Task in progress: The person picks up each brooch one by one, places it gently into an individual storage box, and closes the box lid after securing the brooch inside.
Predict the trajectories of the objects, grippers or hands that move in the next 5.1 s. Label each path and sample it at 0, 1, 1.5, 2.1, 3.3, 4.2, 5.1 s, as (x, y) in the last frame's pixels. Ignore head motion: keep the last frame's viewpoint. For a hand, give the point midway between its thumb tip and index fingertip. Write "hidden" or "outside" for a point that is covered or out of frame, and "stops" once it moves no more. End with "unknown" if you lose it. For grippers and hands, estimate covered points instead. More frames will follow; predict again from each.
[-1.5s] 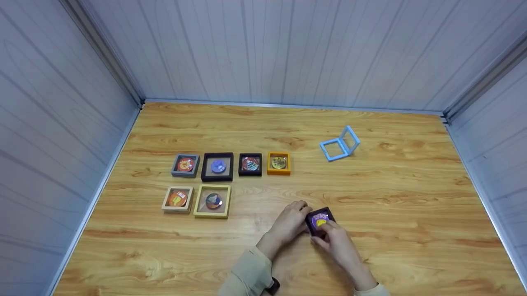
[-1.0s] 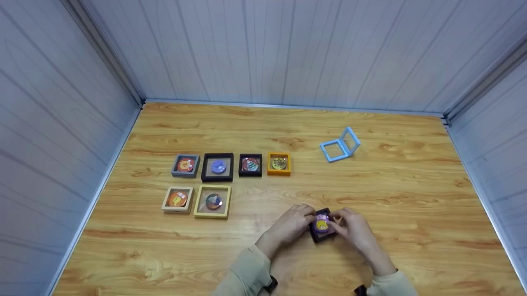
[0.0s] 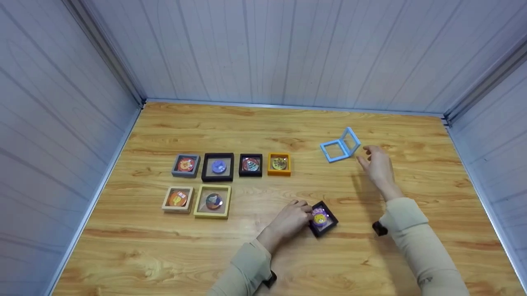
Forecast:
dark purple display box with purple brooch: (320, 219) (299, 202) (279, 196) (264, 194) (251, 198) stops
light blue hinged display box: (340, 147) (341, 148) (342, 153) (340, 168) (327, 204) (323, 212) (321, 213)
left hand: (309, 218) (289, 205) (271, 201) (257, 200) (246, 205) (247, 204) (288, 221)
right hand: (358, 151) (355, 142) (357, 149) (356, 164) (343, 201) (339, 212) (337, 213)

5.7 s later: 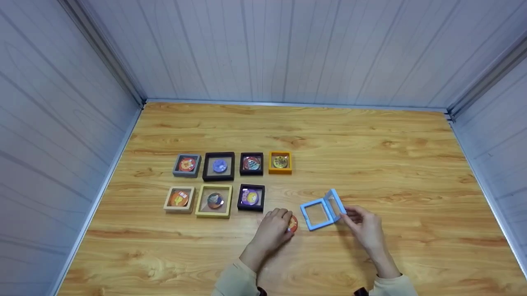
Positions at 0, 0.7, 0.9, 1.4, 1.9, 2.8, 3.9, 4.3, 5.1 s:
round red and orange brooch: (289, 224) (302, 217) (307, 216) (316, 213) stops
left hand: (290, 220) (303, 215) (307, 213) (316, 211) (318, 211) (309, 211) (302, 210) stops
right hand: (340, 210) (339, 210) (339, 210) (339, 211) (339, 211) (340, 211) (323, 218) (312, 224) (310, 226)

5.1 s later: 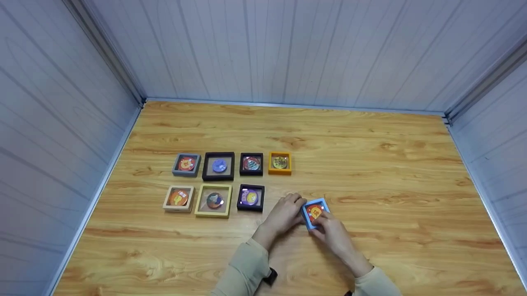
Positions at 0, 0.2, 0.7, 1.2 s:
light blue hinged display box: (316, 214) (317, 214) (314, 215) (302, 209)
round red and orange brooch: (315, 213) (315, 213) (314, 214) (301, 209)
left hand: (304, 209) (306, 211) (303, 215) (292, 212)
right hand: (309, 227) (310, 226) (325, 218) (338, 214)

